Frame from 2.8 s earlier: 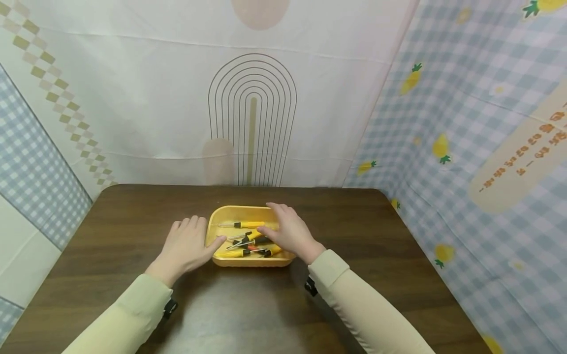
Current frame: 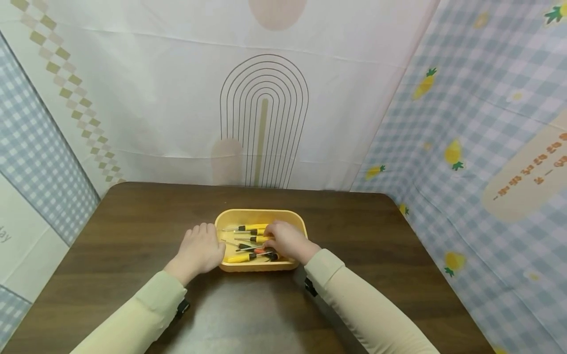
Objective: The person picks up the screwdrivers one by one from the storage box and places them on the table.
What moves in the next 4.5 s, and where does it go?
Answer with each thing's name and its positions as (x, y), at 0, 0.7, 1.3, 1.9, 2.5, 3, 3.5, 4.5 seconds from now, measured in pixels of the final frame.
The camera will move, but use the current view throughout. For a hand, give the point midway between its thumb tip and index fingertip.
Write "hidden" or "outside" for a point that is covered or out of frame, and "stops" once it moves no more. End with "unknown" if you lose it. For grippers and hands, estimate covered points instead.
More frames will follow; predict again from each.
short yellow screwdriver with black collar: (254, 239) (268, 230) (292, 216) (308, 214) (322, 226) (320, 235) stops
right hand: (266, 241) (278, 231) (302, 220) (319, 220) (328, 232) (324, 240) stops

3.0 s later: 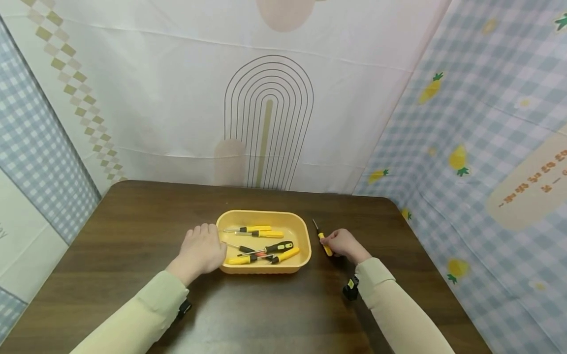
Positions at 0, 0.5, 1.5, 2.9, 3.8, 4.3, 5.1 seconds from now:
right hand: (326, 244) (325, 246) (325, 243) (284, 221) (270, 233) (268, 241) (268, 246)

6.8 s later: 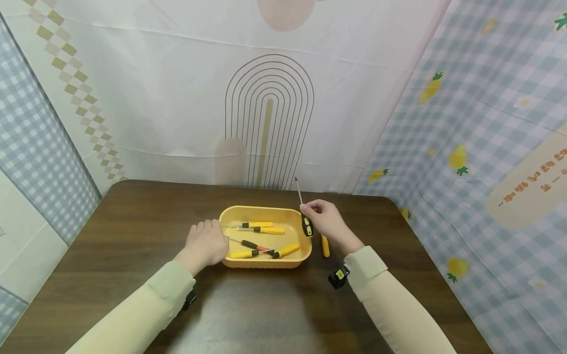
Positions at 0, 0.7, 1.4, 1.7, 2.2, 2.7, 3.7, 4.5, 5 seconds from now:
black-handled screwdriver with yellow-green markings: (304, 212) (327, 219) (333, 235) (333, 238) (333, 239) (333, 240) (332, 238) stops
right hand: (304, 208) (327, 215) (334, 231) (335, 236) (337, 238) (336, 241) (334, 238) (337, 229) (322, 216)

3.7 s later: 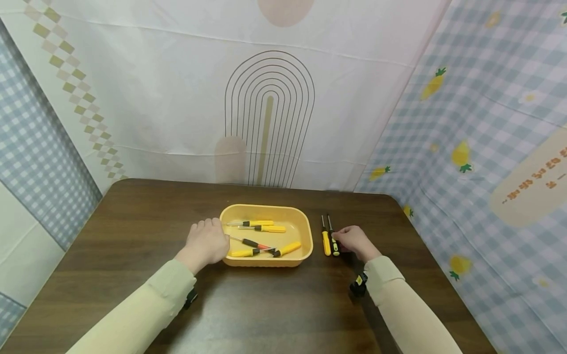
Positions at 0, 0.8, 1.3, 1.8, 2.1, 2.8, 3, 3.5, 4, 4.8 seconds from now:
yellow screwdriver with black collar: (252, 252) (252, 252) (252, 252) (252, 252) (252, 252) (252, 252) (252, 252) (247, 253) (248, 252) (264, 239)
right hand: (335, 237) (339, 227) (323, 214) (294, 215) (278, 223) (254, 242) (250, 247) (247, 251) (250, 250) (271, 243)

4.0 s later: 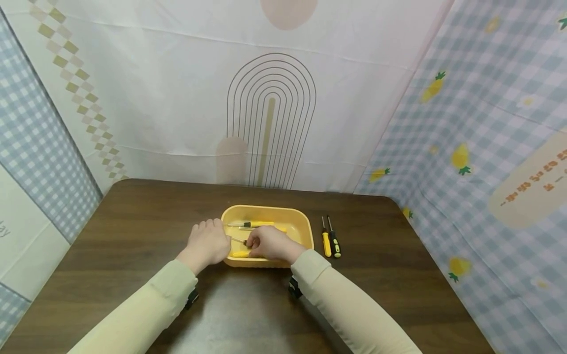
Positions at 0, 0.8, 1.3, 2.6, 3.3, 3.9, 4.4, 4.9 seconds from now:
yellow screwdriver with black collar: (249, 253) (266, 240) (291, 221) (342, 223) (346, 235) (345, 240) (347, 240) (343, 235)
right hand: (251, 251) (272, 244) (292, 224) (342, 223) (346, 235) (345, 240) (348, 240) (343, 235)

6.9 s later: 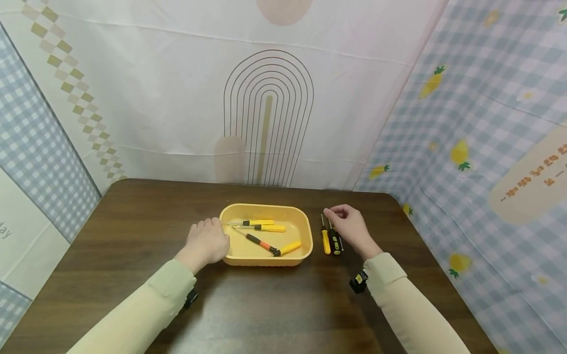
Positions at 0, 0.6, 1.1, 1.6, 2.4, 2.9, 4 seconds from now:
right hand: (329, 211) (316, 209) (303, 211) (295, 218) (277, 223) (274, 224) (273, 231)

